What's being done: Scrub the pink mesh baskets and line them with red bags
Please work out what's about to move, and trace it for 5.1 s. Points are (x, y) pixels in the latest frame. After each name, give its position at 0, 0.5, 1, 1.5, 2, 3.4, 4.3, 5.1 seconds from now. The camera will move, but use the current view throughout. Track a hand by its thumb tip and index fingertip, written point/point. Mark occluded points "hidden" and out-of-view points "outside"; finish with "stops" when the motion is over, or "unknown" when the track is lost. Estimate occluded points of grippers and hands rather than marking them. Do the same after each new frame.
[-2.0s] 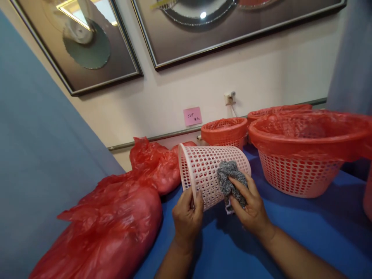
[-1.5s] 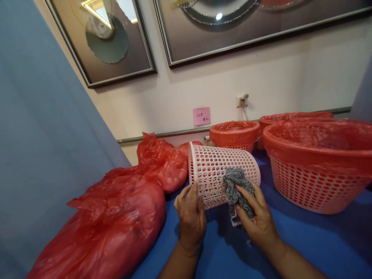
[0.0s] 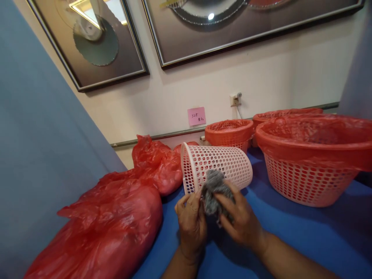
gray scrubbing cloth: (216, 193) (245, 181) (219, 193) (227, 186) (210, 202) (237, 174) (235, 176) (217, 189)
left hand: (200, 206)/(199, 192) (192, 199)/(188, 186) (205, 211)/(205, 198) (193, 200)/(193, 188) (196, 213)/(200, 207) (197, 184)/(198, 188) (206, 198)/(207, 205) (197, 192)/(197, 193)
right hand: (224, 208)/(217, 191) (244, 176)/(250, 168) (227, 210)/(219, 191) (231, 198)/(228, 180) (221, 216)/(210, 199) (237, 183)/(238, 167) (235, 189)/(235, 171) (224, 204)/(217, 184)

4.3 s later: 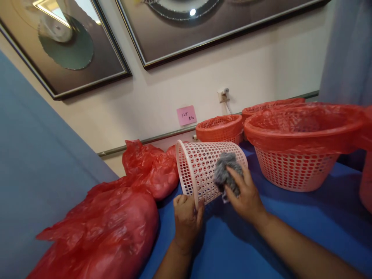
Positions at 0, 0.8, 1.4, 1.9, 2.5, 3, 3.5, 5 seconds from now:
gray scrubbing cloth: (227, 174) (210, 188) (234, 169) (239, 165) (201, 200) (223, 175) (242, 163) (239, 163)
left hand: (201, 199)/(202, 206) (190, 195)/(192, 194) (185, 194)/(180, 181) (184, 194)/(180, 182) (187, 198)/(182, 183) (185, 201)/(181, 189) (187, 201)/(186, 196) (207, 209)/(209, 214)
right hand: (229, 186)/(227, 169) (218, 203)/(210, 184) (233, 177)/(236, 162) (237, 172)/(241, 159) (216, 211)/(205, 193) (225, 189)/(225, 169) (240, 169)/(246, 154) (237, 173)/(237, 157)

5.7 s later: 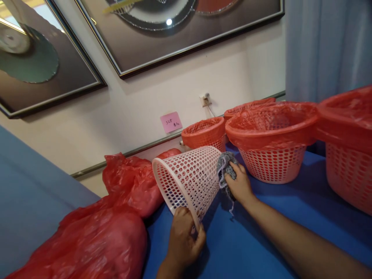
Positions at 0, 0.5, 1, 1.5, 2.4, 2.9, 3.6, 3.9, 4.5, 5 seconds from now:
pale pink mesh basket: (189, 180) (192, 179) (188, 182) (190, 179) (191, 180) (184, 181) (187, 188) (187, 184) (201, 177) (190, 181)
gray scrubbing cloth: (226, 170) (193, 208) (223, 169) (212, 176) (225, 167) (197, 205) (228, 167) (207, 195) (194, 206) (221, 169)
left hand: (199, 224)/(203, 227) (189, 220)/(179, 202) (189, 217)/(186, 208) (191, 217)/(191, 209) (197, 219)/(200, 219) (197, 222)/(198, 214) (200, 234)/(199, 217) (205, 235)/(209, 229) (190, 224)/(186, 211) (189, 220)/(187, 211)
right hand: (226, 173)/(226, 162) (209, 231)/(191, 217) (224, 177)/(223, 162) (218, 189)/(212, 173) (224, 175)/(225, 161) (211, 229)/(194, 214) (229, 172)/(229, 159) (219, 208)/(209, 186) (214, 224)/(196, 210) (226, 179)/(225, 162)

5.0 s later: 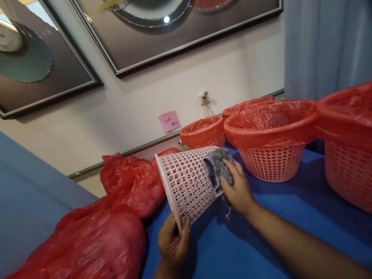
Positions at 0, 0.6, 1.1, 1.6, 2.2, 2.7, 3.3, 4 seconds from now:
pale pink mesh basket: (188, 181) (187, 182) (186, 179) (187, 183) (188, 187) (186, 187) (196, 182) (198, 177)
gray scrubbing cloth: (219, 169) (223, 166) (217, 171) (200, 208) (229, 164) (225, 164) (230, 158) (199, 189)
left hand: (187, 221)/(185, 211) (195, 223)/(195, 212) (191, 222)/(193, 221) unknown
right hand: (224, 178)/(223, 161) (225, 174)/(225, 159) (223, 180)/(220, 164) (215, 234)/(196, 216) (223, 168)/(233, 156) (227, 176)/(225, 156) (231, 173)/(225, 159) (216, 207)/(201, 194)

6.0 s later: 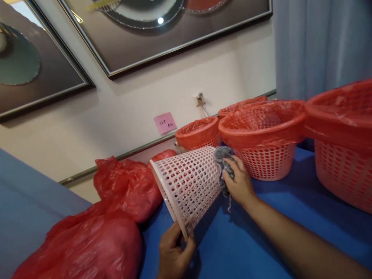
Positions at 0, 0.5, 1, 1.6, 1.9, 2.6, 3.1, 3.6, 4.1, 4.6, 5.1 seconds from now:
pale pink mesh basket: (188, 184) (187, 181) (189, 184) (191, 181) (188, 188) (187, 187) (192, 178) (194, 179) (193, 176) (190, 186) (185, 184)
gray scrubbing cloth: (224, 165) (194, 201) (224, 164) (189, 208) (228, 162) (221, 166) (198, 201) (207, 182) (196, 204) (230, 164) (197, 198)
left hand: (191, 231)/(193, 232) (199, 238)/(202, 240) (199, 243)/(209, 236) (192, 232)/(195, 225) (193, 233)/(197, 224) (199, 233)/(204, 225) (202, 235)/(208, 235) (206, 226)/(210, 223) (193, 227)/(195, 230) (193, 239)/(196, 241) (197, 243)/(201, 242)
right hand: (224, 172)/(222, 160) (212, 228)/(192, 214) (226, 177)/(220, 159) (212, 238)/(188, 223) (227, 174)/(224, 157) (224, 182)/(217, 164) (218, 236)/(196, 219) (220, 205)/(205, 184) (216, 235)/(192, 219) (231, 172)/(227, 158) (217, 226)/(197, 209)

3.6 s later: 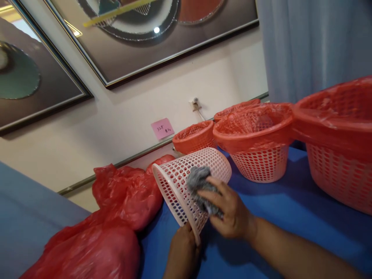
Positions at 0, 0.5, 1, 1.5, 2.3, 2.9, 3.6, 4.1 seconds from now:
pale pink mesh basket: (191, 184) (189, 181) (187, 192) (182, 190) (181, 190) (175, 191) (183, 196) (181, 192)
gray scrubbing cloth: (201, 188) (190, 211) (225, 169) (191, 204) (201, 186) (193, 202) (215, 173) (189, 219)
left hand: (203, 232)/(207, 228) (190, 233)/(191, 237) (189, 246)/(192, 248) (194, 250)/(198, 249) (197, 245)/(201, 244) (163, 186)/(166, 187) (191, 240)/(191, 230) (199, 245)/(200, 242)
right hand: (214, 211)/(199, 191) (211, 242)/(186, 226) (227, 177)/(222, 162) (212, 232)/(191, 216) (214, 208)/(200, 189) (213, 223)/(192, 207) (220, 188)/(213, 170) (209, 254)/(188, 241)

